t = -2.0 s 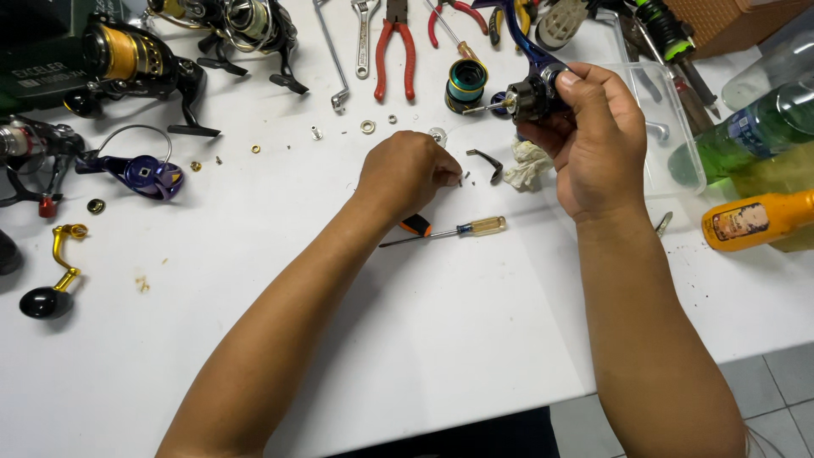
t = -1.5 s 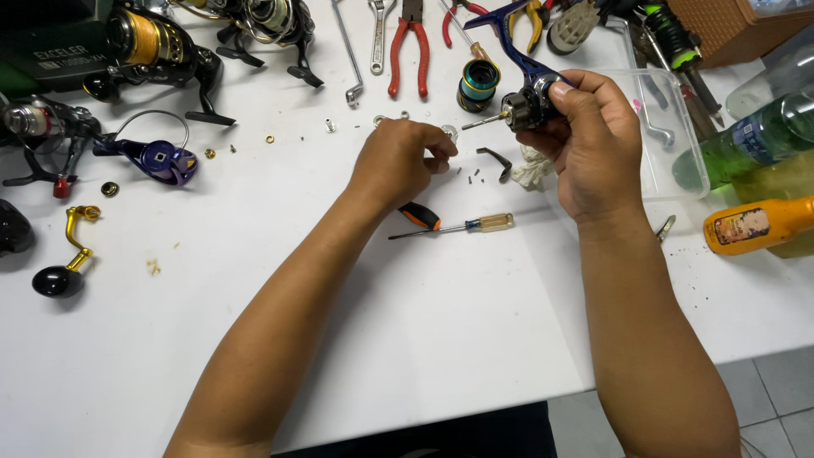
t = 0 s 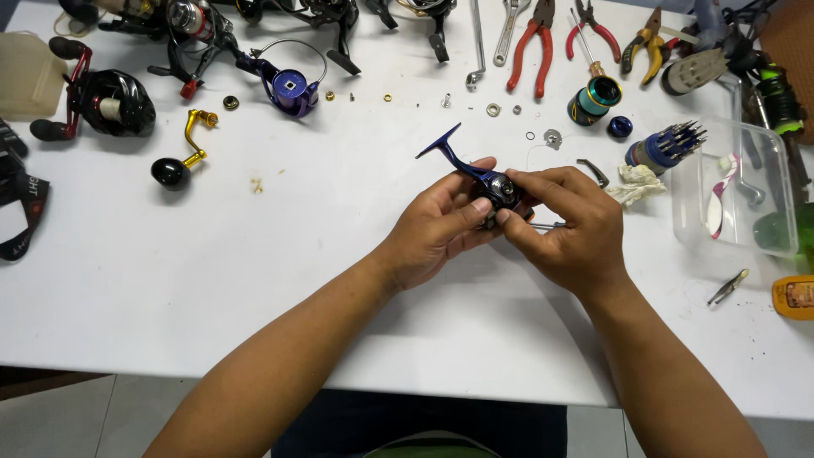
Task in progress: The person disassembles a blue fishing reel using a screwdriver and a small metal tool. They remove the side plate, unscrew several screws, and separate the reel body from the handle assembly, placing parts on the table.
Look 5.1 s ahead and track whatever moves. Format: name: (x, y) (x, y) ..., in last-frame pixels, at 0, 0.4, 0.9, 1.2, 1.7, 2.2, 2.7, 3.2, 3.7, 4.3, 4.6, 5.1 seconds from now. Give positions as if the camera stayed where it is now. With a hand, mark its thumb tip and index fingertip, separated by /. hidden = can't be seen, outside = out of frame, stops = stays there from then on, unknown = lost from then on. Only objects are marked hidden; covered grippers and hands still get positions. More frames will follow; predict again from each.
blue fishing reel body: (493, 188) (494, 189) (490, 191) (489, 197) (493, 205) (498, 209) (493, 212) (492, 214) (501, 208) (501, 200) (502, 214) (501, 220)
left hand: (491, 205)/(498, 159) (494, 206)/(499, 164) (493, 214)/(501, 158) (484, 196)/(506, 159) (483, 212)/(499, 175) (473, 198)/(508, 175) (472, 197)/(502, 177) (476, 195)/(515, 190) (489, 210)/(507, 190) (489, 200)/(508, 184) (497, 223)/(525, 190) (489, 224)/(523, 198)
right hand: (499, 208)/(513, 172) (497, 207)/(511, 175) (500, 212)/(512, 172) (494, 222)/(510, 176) (500, 232)/(509, 189) (494, 241)/(528, 189) (495, 240)/(543, 201) (492, 238)/(536, 211) (494, 236)/(544, 195) (499, 232)/(549, 187) (501, 235)/(544, 229) (512, 234)/(544, 248)

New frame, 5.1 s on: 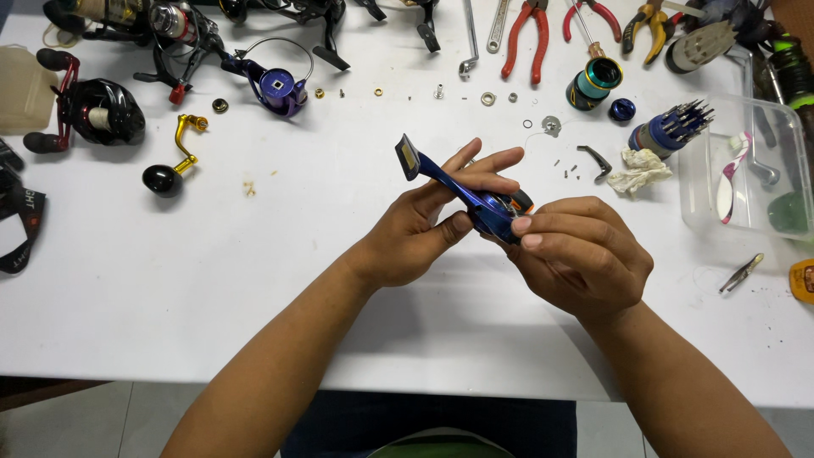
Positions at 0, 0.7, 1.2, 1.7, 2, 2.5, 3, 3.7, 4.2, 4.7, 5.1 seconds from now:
blue fishing reel body: (491, 214) (492, 208) (497, 202) (499, 196) (467, 172) (435, 164) (421, 151) (426, 155) (429, 158) (442, 161) (444, 167)
orange and black screwdriver: (519, 201) (519, 201) (519, 201) (519, 201) (519, 201) (519, 201) (519, 201) (789, 80) (725, 93) (696, 108) (696, 108)
screwdriver with clear yellow handle: (549, 218) (549, 218) (549, 218) (549, 218) (549, 218) (554, 228) (551, 241) (551, 241) (551, 241) (551, 241) (524, 244)
left hand: (478, 219)/(513, 190) (470, 208)/(518, 183) (472, 204)/(514, 186) (479, 204)/(506, 194) (462, 179)/(459, 168) (438, 159)/(435, 156) (424, 146)/(421, 146) (427, 154)/(417, 152) (430, 153)/(420, 154) (438, 156)/(444, 152) (430, 154)/(437, 164)
right hand: (505, 228)/(537, 242) (496, 243)/(564, 218) (497, 239)/(579, 205) (509, 226)/(573, 183) (559, 162)/(568, 153) (567, 237)/(560, 227) (504, 202)/(511, 159) (755, 92)/(780, 64) (702, 106)/(706, 86) (722, 95)/(756, 59) (542, 247)/(537, 239)

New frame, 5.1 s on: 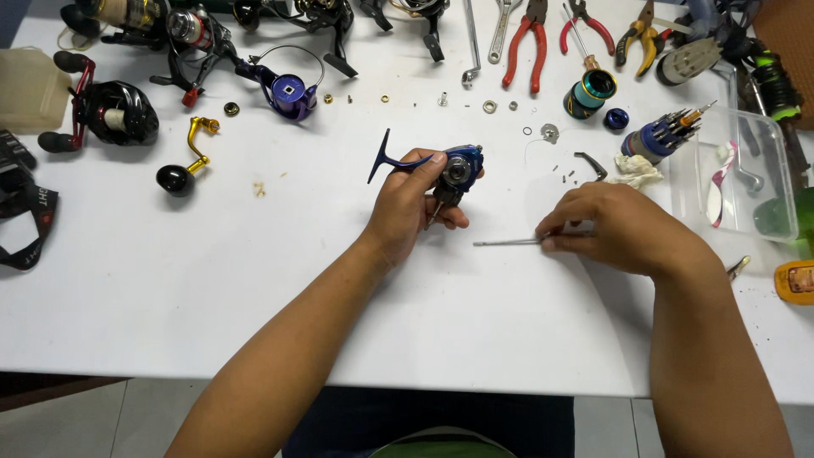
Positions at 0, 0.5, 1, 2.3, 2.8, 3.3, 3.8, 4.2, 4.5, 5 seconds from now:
blue fishing reel body: (454, 170) (457, 169) (467, 187) stops
screwdriver with clear yellow handle: (539, 239) (552, 212) (638, 141) (578, 188) (569, 194) outside (684, 98) (749, 191) (684, 226) (668, 235)
left hand: (442, 158)/(448, 167) (444, 158)/(448, 167) (460, 162)/(475, 185) stops
right hand: (546, 248)/(541, 241) (562, 230)/(548, 215) (647, 131)/(715, 101) (545, 176)/(556, 141) (540, 201)/(532, 177) (762, 112)/(812, 128) (636, 123)/(645, 128) (726, 204)/(725, 197) (666, 237)/(666, 231) (716, 134)/(732, 119)

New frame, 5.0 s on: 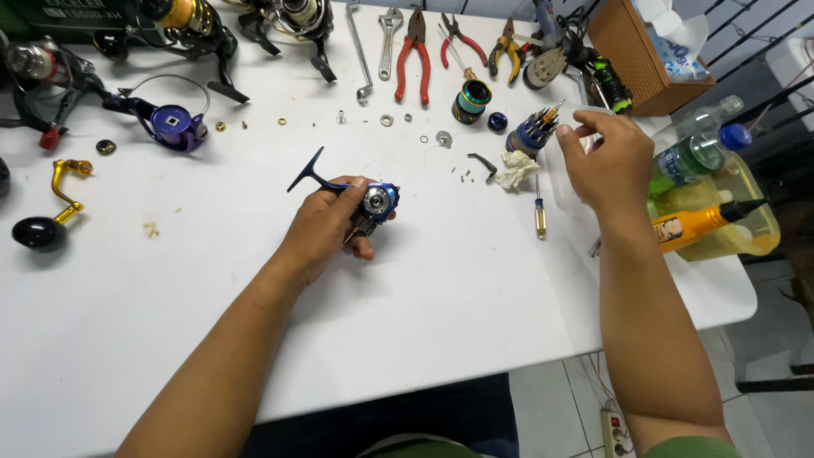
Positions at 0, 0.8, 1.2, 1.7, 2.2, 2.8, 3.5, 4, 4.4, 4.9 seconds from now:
orange and black screwdriver: (547, 117) (564, 91) (446, 130) (449, 159) (426, 174) (420, 178) stops
right hand: (568, 127)/(577, 113) (601, 71)/(598, 68) (452, 126)/(443, 122) (433, 168)/(468, 139) (418, 179)/(438, 156) (406, 191)/(428, 155) (426, 178)/(420, 156) (412, 185)/(424, 164) (433, 177)/(423, 157) (422, 186)/(430, 165)

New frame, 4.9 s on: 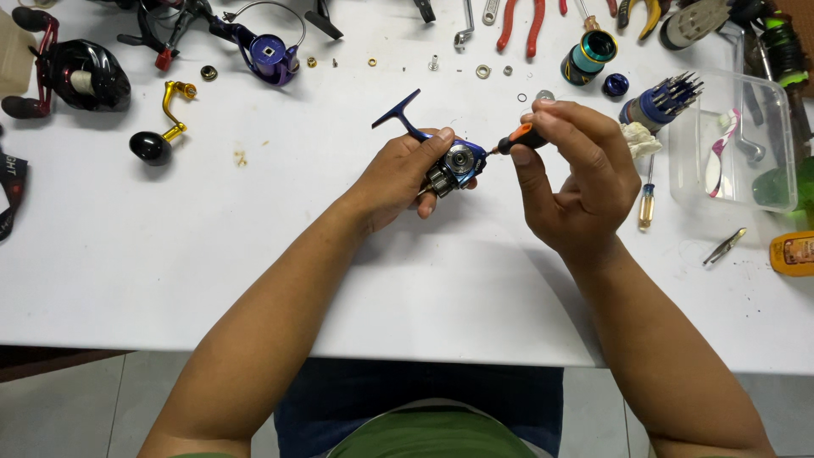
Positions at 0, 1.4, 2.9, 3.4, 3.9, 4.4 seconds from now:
right hand: (524, 145)/(541, 121) (508, 155)/(530, 145) (526, 149)/(541, 121) (525, 152)/(542, 125) (529, 157)/(545, 126) (533, 160)/(544, 128)

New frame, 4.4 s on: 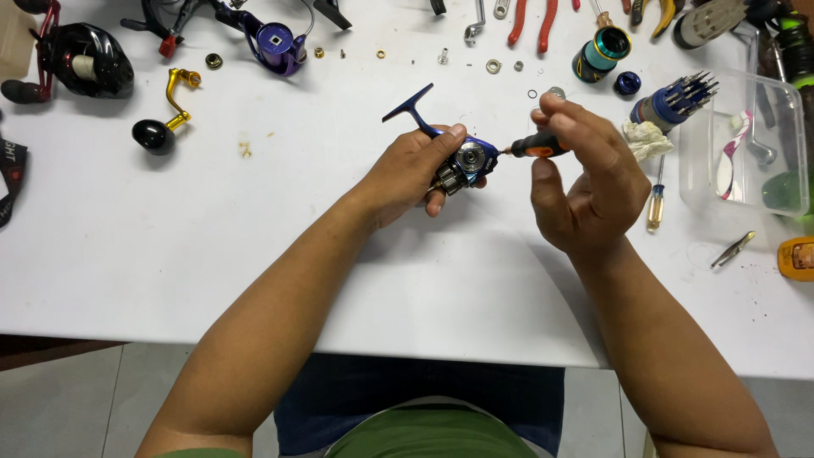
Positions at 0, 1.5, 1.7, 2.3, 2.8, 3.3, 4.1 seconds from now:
orange and black screwdriver: (537, 145) (539, 140) (534, 141) (548, 118) (552, 115) stops
left hand: (466, 125)/(482, 166) (466, 125)/(483, 163) (462, 122)/(482, 161) (457, 120)/(480, 147) (460, 125)/(484, 152) stops
right hand: (548, 156)/(562, 124) (537, 147)/(562, 122) (525, 151)/(554, 121) (544, 125)/(573, 81) (552, 126)/(586, 69) (547, 128)/(582, 80) (552, 131)/(589, 74)

